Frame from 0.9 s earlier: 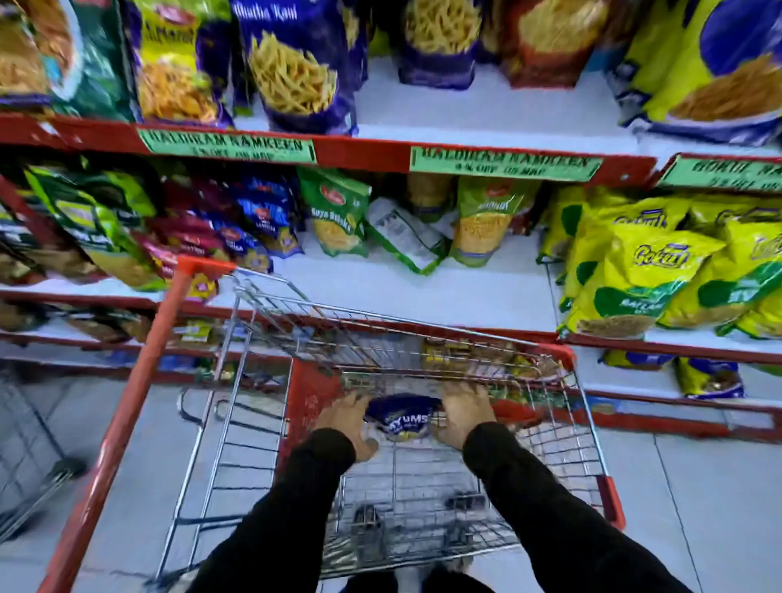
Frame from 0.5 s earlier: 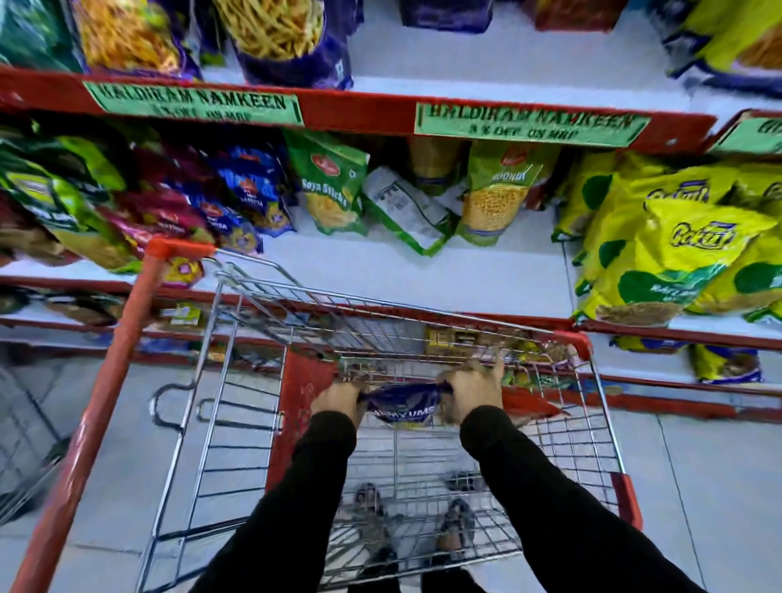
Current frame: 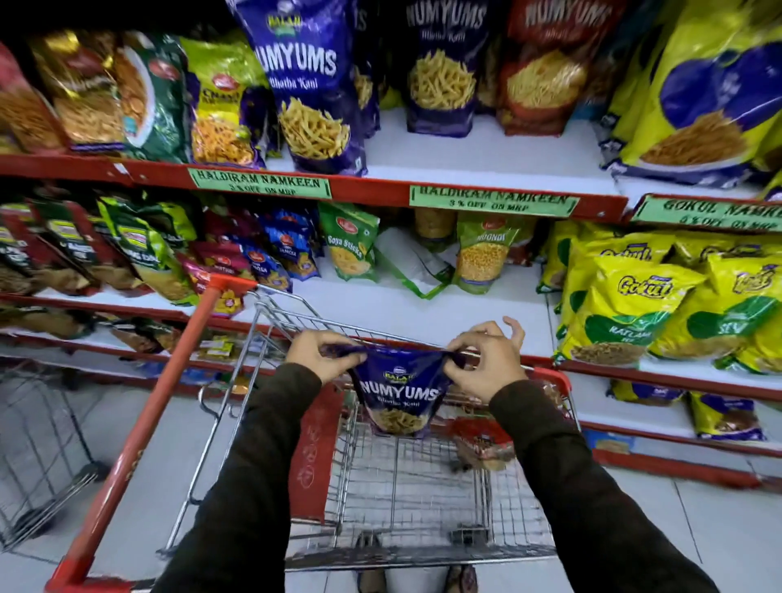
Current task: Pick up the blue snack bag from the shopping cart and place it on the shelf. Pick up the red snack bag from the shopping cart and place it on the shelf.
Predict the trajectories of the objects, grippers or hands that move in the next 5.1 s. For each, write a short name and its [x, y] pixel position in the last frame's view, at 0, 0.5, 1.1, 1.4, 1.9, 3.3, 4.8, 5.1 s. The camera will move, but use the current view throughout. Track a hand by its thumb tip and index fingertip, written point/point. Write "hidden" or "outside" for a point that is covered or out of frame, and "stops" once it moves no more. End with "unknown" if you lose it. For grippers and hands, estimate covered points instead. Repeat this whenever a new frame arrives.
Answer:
blue Numyums snack bag: [400, 391] [460, 201] [460, 96] [456, 82] [446, 82] [430, 87] stops
red Numyums snack bag: [481, 443] [481, 443] [481, 443] [481, 443] [481, 443] [481, 443] [617, 233] [650, 95]
left hand: [360, 362]/[360, 355] [406, 114]/[404, 114] outside outside/[396, 10] [388, 85]/[393, 113] [439, 367]/[457, 344] [545, 155]/[554, 149] outside/[604, 7]
right hand: [444, 363]/[448, 357] [527, 117]/[541, 116] outside outside [499, 72]/[490, 93] [508, 388]/[517, 366] [721, 177]/[724, 177] [755, 2]/[744, 19]

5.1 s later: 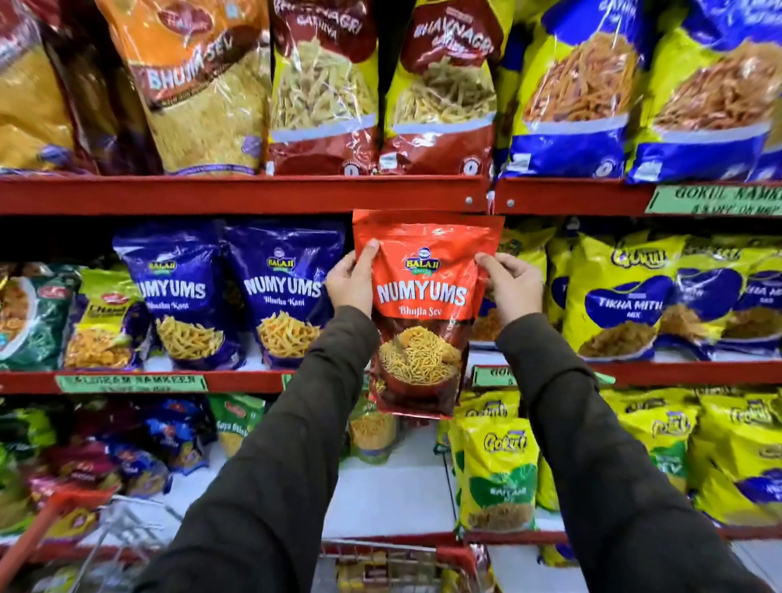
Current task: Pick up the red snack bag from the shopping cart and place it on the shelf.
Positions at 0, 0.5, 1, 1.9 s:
red Numyums snack bag: [422, 313] [414, 277] [400, 279] [398, 296]
left hand: [382, 243]/[386, 256] [373, 234]/[363, 239] [351, 254]/[359, 277] [353, 307]/[361, 315]
right hand: [474, 255]/[474, 263] [445, 239]/[452, 239] [436, 252]/[423, 269] [435, 299]/[422, 320]

